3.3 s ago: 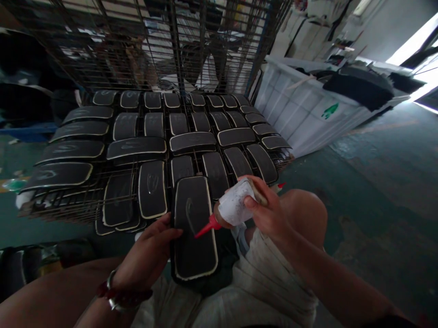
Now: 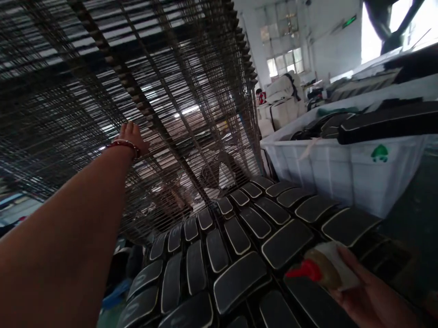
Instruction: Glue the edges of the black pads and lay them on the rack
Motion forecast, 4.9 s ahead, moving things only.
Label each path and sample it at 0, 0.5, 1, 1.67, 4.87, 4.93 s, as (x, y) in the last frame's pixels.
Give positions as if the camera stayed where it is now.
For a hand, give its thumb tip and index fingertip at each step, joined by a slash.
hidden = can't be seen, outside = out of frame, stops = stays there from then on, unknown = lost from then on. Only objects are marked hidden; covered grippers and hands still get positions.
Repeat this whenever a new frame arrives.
glue bottle with red nozzle: (327, 268) (338, 268) (396, 275) outside outside outside
wire rack shelf: (171, 155) (174, 148) (183, 179) (226, 268) (229, 258) (229, 258)
left hand: (155, 141)/(137, 125) (155, 128)/(135, 122) (159, 157)/(137, 176) outside unknown
right hand: (331, 258)/(333, 248) (342, 252)/(345, 246) (395, 253)/(393, 249) outside (303, 305)/(302, 316) (298, 297)/(298, 308)

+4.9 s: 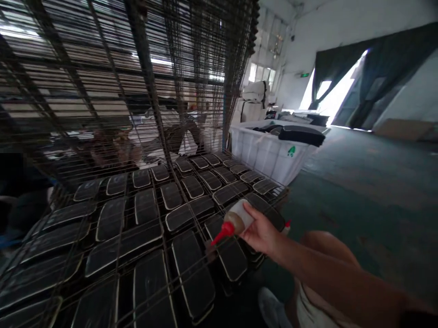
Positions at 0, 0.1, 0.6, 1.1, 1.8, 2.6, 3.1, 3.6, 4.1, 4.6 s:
glue bottle with red nozzle: (237, 220) (236, 215) (271, 198) (276, 209) (270, 210) (272, 212) (266, 207) (268, 213) (262, 204) (264, 203)
black pad with white edging: hidden hidden (205, 319) outside outside outside outside (222, 327) (220, 318) (221, 321)
right hand: (240, 203)/(238, 207) (239, 198)/(238, 203) (284, 180)/(269, 184) (284, 193)/(270, 193) (276, 194)/(265, 197) (275, 195)/(266, 199) (270, 190)/(264, 197) (270, 196)/(262, 201) (266, 187)/(261, 196) (269, 188)/(263, 194)

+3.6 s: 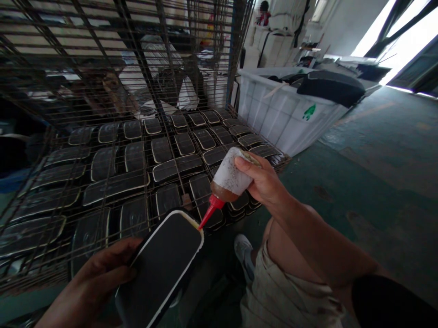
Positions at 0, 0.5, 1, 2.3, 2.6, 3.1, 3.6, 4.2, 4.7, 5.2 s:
glue bottle with red nozzle: (231, 177) (232, 166) (234, 166) (230, 180) (227, 189) (224, 199) (228, 183) (231, 179) (228, 189) (216, 195)
black pad with white edging: (166, 262) (167, 255) (168, 257) (174, 245) (172, 239) (164, 227) (153, 222) (155, 218) (154, 216) (140, 213)
right hand: (233, 157)/(232, 163) (238, 147)/(237, 158) (240, 148)/(239, 156) (236, 162)/(237, 166) (231, 173)/(229, 171) (226, 186)/(225, 176) (235, 167)/(235, 166) (240, 163)/(240, 165) (240, 175)/(235, 167) (225, 173)/(220, 175)

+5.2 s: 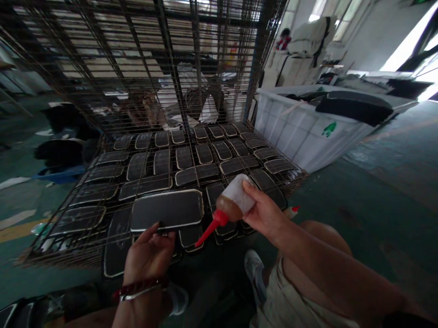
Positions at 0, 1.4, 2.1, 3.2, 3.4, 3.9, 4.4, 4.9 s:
glue bottle with red nozzle: (234, 200) (220, 254) (251, 210) (254, 200) (253, 206) (249, 223) (247, 243) (249, 255)
black pad with white edging: (167, 210) (188, 246) (181, 273) (184, 284) (184, 284) (185, 284) (183, 275) (175, 261)
left hand: (161, 227)/(155, 219) (173, 275)/(170, 257) (177, 295)/(181, 255) (183, 287)/(185, 256) (185, 282)/(188, 256) (185, 270)/(188, 247) (184, 260)/(183, 240) (167, 246)/(171, 233)
right hand: (244, 181)/(239, 184) (225, 228)/(215, 232) (258, 192)/(248, 192) (261, 188)/(260, 188) (259, 195)/(258, 192) (255, 212)/(254, 205) (252, 235)/(250, 215) (259, 253)/(251, 219)

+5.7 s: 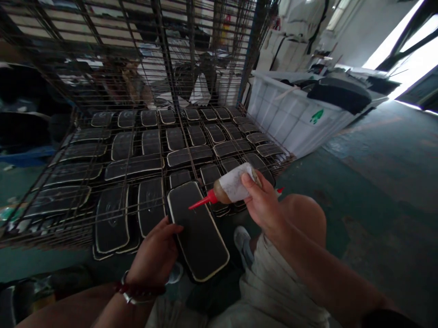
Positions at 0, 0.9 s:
glue bottle with red nozzle: (234, 185) (230, 209)
right hand: (243, 172)/(240, 173) (234, 191)/(233, 185)

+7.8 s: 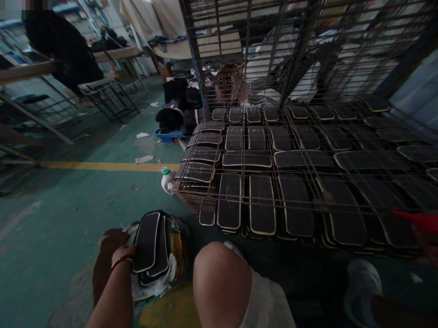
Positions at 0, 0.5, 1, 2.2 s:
black pad with white edging: (146, 241) (194, 241) (305, 238) outside

